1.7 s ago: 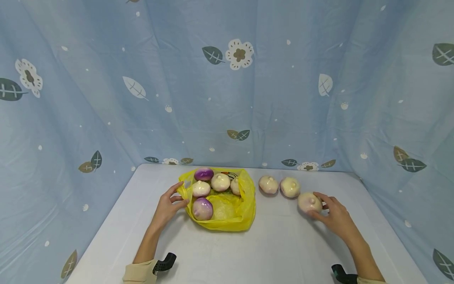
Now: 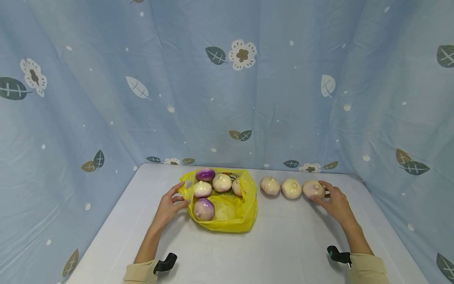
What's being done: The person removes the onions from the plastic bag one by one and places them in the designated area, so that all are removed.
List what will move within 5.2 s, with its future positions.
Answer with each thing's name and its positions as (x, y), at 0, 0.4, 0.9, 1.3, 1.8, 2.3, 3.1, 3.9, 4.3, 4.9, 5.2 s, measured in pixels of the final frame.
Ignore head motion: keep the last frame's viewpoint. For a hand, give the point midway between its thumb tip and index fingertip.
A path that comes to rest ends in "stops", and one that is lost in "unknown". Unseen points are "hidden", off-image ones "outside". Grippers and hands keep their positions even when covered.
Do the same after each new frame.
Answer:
right hand: (317, 191) (316, 193) (318, 195) (318, 194) (319, 191) (310, 188) (282, 190) (250, 192) (240, 193) (225, 200) (219, 204)

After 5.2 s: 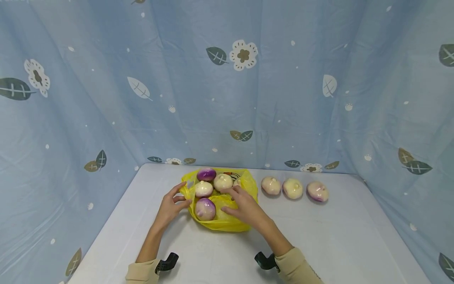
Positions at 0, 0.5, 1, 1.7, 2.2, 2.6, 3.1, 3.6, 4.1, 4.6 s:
large purple-white peeled onion: (205, 210) (205, 210) (205, 210) (205, 209) (205, 209) (210, 206) (216, 199) (224, 194) (238, 190) (261, 185)
right hand: (220, 203) (210, 209) (202, 210) (202, 211) (202, 211) (207, 207) (214, 201) (223, 197) (237, 193) (261, 187)

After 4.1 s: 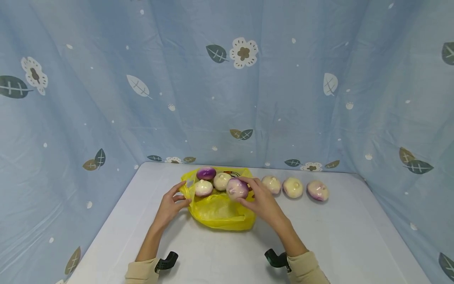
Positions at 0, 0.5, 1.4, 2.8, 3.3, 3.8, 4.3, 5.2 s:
large purple-white peeled onion: (238, 189) (261, 184) (292, 191) (342, 191) (345, 194) (342, 197) stops
right hand: (237, 192) (261, 187) (294, 194) (348, 193) (352, 195) (348, 197) (345, 196) (352, 199)

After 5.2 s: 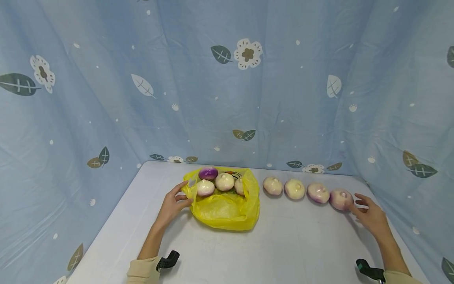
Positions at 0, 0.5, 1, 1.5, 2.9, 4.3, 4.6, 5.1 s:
right hand: (355, 201) (351, 194) (332, 184) (307, 182) (244, 184) (232, 179) (231, 179) (238, 183)

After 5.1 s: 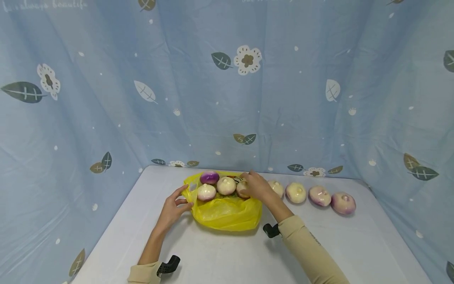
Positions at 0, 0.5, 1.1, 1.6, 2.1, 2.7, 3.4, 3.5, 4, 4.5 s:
white onion with purple base: (243, 189) (244, 190) (244, 189) (244, 189) (242, 188) (237, 183) (249, 183) (252, 185) (263, 191) (272, 198)
right hand: (239, 186) (240, 189) (241, 191) (241, 191) (239, 190) (234, 186) (247, 186) (250, 187) (261, 195) (270, 201)

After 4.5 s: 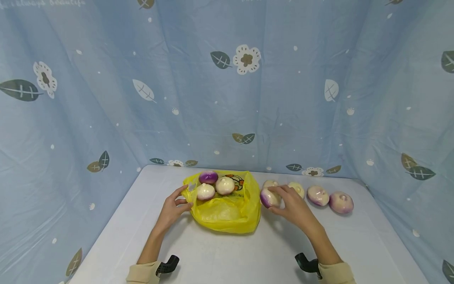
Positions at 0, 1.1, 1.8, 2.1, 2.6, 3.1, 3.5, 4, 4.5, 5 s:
white onion with purple base: (270, 197) (273, 206) (272, 208) (272, 208) (271, 208) stops
right hand: (268, 201) (272, 210) (272, 210) (274, 209) (274, 210) (269, 204) (263, 198) (252, 191) (241, 187) (230, 190)

